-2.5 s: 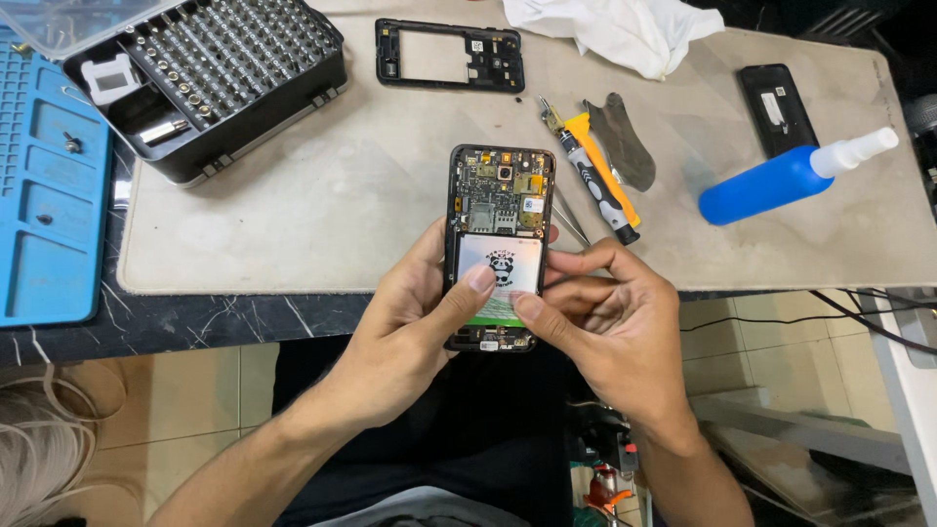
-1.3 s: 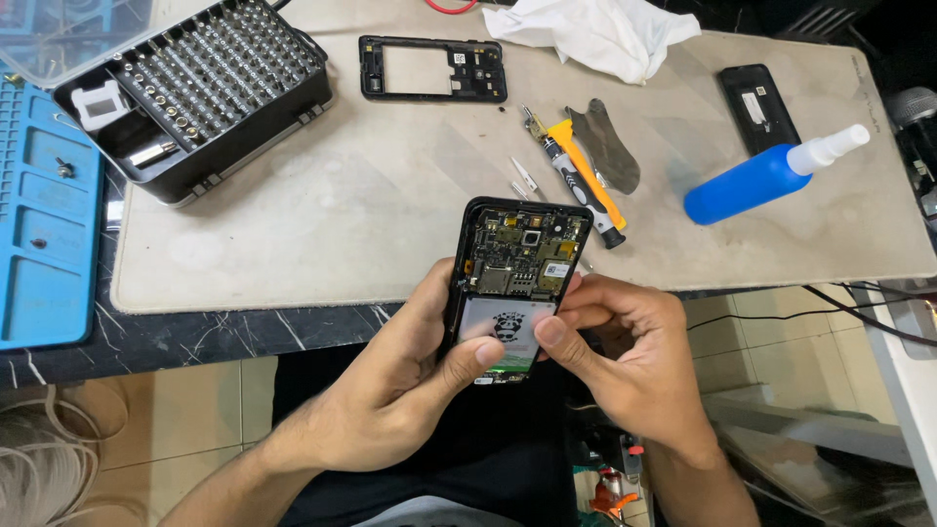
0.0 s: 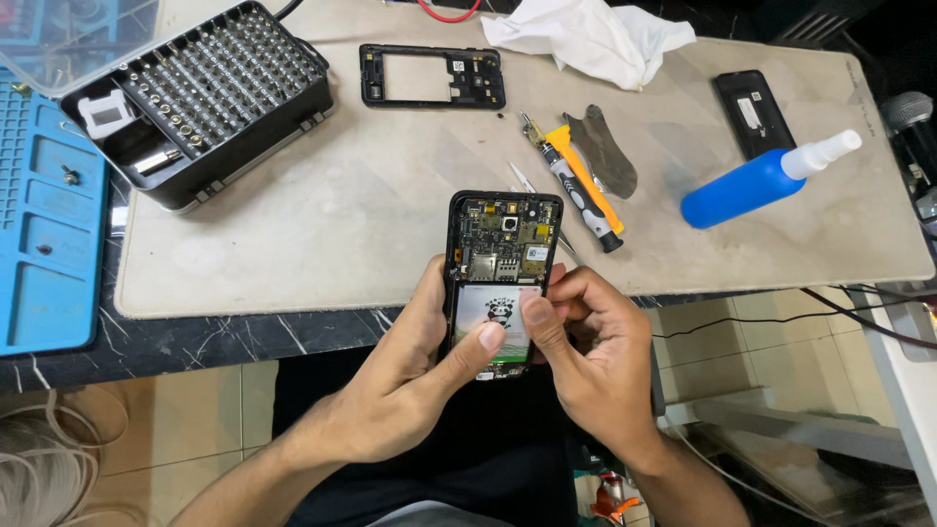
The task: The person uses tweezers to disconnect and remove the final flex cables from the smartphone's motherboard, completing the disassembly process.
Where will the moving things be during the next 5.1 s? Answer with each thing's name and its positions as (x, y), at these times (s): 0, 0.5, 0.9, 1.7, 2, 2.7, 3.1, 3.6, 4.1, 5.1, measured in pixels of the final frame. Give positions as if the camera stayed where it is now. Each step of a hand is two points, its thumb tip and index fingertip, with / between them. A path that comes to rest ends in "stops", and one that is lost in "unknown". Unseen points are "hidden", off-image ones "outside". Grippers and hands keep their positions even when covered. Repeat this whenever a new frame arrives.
black smartphone with open back: (499, 284) (505, 286) (500, 284) (493, 285) (496, 275) (532, 281) (539, 284) (536, 302) (548, 299) (558, 300)
left hand: (495, 327)/(511, 252) (508, 340)/(512, 262) (507, 333)/(514, 261) (467, 307)/(509, 269) (490, 331)/(512, 268) (472, 341)/(507, 293) (494, 348)/(528, 294) (526, 362)/(543, 354) (470, 331)/(499, 325) (503, 333)/(519, 331)
right hand: (530, 304)/(540, 325) (533, 306)/(543, 325) (530, 299)/(547, 332) (514, 314)/(529, 320) (516, 306)/(532, 312) (543, 356)/(650, 189) (554, 341)/(600, 194) (578, 356)/(596, 208) (572, 353)/(601, 225) (579, 334)/(599, 237)

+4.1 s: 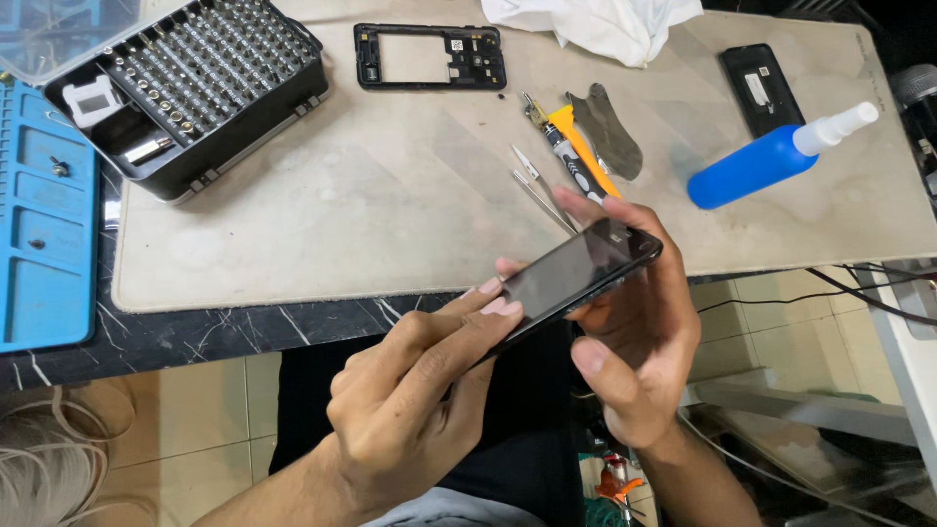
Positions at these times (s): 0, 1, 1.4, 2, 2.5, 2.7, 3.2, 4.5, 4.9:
left hand: (475, 320)/(505, 313) (509, 320)/(526, 318) (487, 346)/(523, 317) (528, 358)/(537, 339) (534, 360)/(549, 347) (543, 372)/(552, 357) (543, 372)/(555, 356) (533, 366)/(549, 348) (535, 364)/(551, 346)
right hand: (581, 340)/(608, 208) (588, 320)/(606, 220) (589, 324)/(602, 209) (593, 340)/(608, 229) (601, 344)/(613, 233) (607, 347)/(620, 241) (606, 349)/(619, 244) stops

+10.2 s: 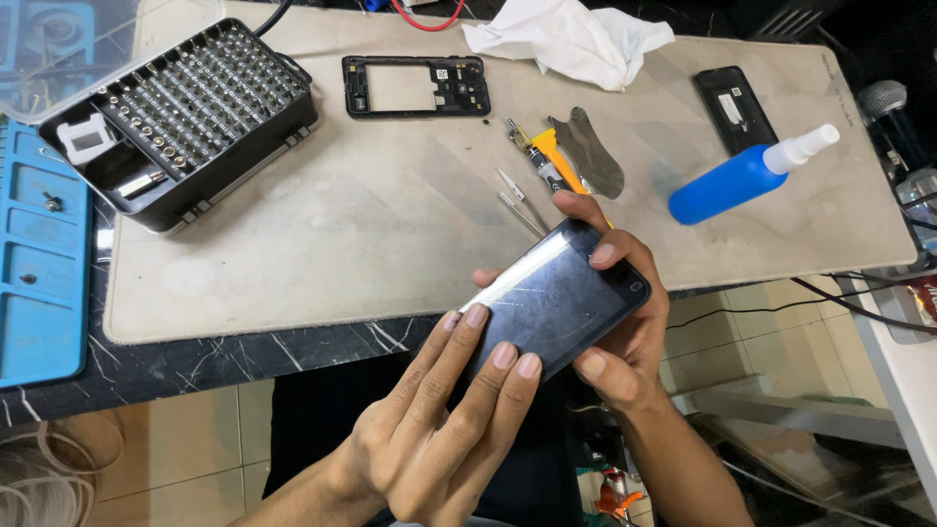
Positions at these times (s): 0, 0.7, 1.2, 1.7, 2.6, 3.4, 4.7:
left hand: (514, 378)/(533, 363) (517, 377)/(530, 364) (514, 378)/(534, 363) (521, 374)/(533, 365) (509, 376)/(520, 352) (509, 374)/(517, 351) (496, 359)/(517, 337)
right hand: (585, 356)/(591, 269) (584, 356)/(592, 269) (586, 360)/(593, 269) (586, 358)/(592, 267) (575, 351)/(575, 243) (579, 348)/(578, 248) (574, 339)/(578, 242)

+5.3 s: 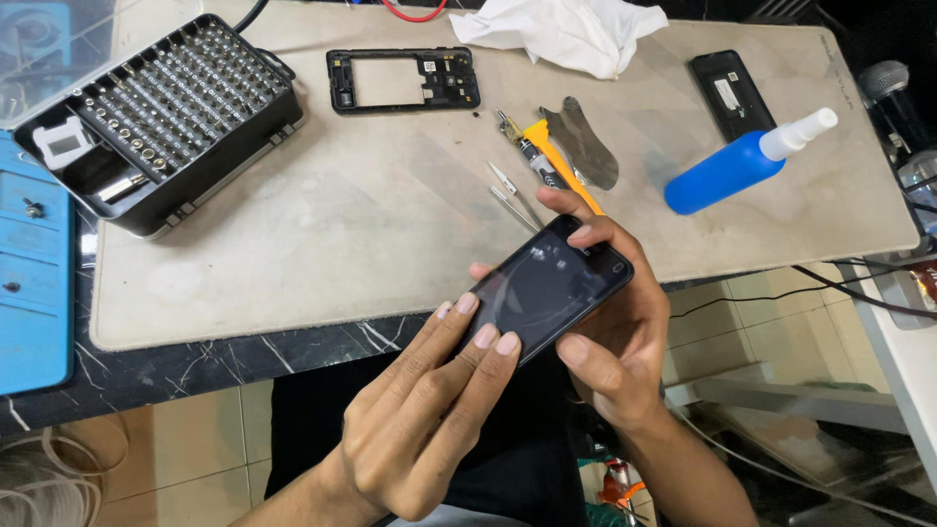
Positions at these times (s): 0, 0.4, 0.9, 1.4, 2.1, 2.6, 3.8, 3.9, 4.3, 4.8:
left hand: (491, 367)/(505, 342) (497, 382)/(512, 356) (507, 375)/(516, 356) (500, 381)/(513, 356) (500, 379)/(513, 355) (500, 377)/(511, 357) (474, 353)/(504, 335) (481, 337)/(501, 325) (482, 328)/(499, 323) (485, 326)/(496, 322)
right hand: (567, 342)/(568, 246) (573, 353)/(576, 255) (573, 352)/(576, 258) (573, 352)/(577, 258) (573, 351)/(578, 259) (574, 353)/(578, 258) (564, 340)/(575, 255) (558, 333)/(572, 250) (554, 327)/(568, 245) (553, 325)/(565, 241)

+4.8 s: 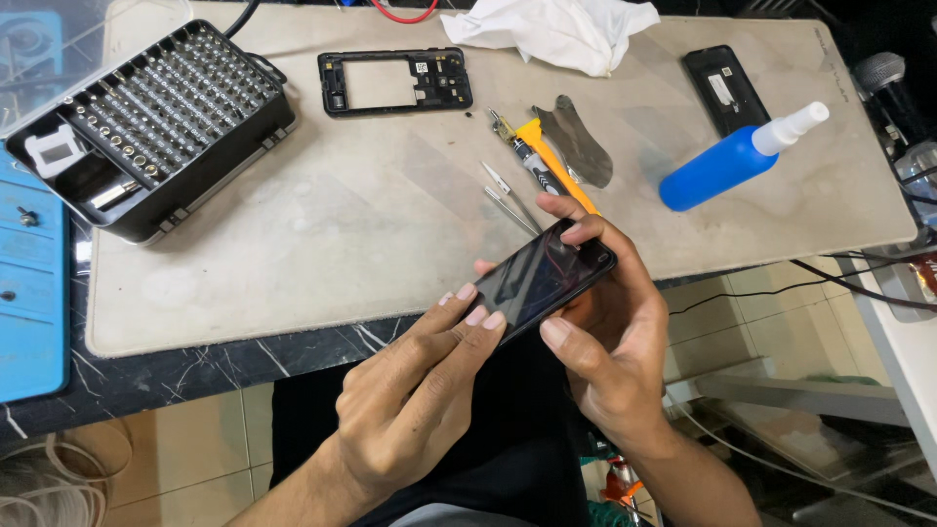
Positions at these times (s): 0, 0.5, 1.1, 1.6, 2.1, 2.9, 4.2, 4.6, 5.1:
black smartphone with open back: (526, 290) (528, 293) (535, 301) (538, 305) stops
left hand: (480, 327)/(491, 323) (479, 335)/(495, 323) (489, 381)/(507, 350) (501, 371)/(509, 356) (502, 378)/(511, 359) (503, 372)/(511, 357) (503, 378)/(514, 362) stops
right hand: (547, 325)/(559, 240) (584, 302)/(563, 243) (603, 322)/(573, 256) (607, 325)/(576, 261) (612, 326)/(579, 261) (611, 324)/(578, 264) (612, 330)/(582, 271) stops

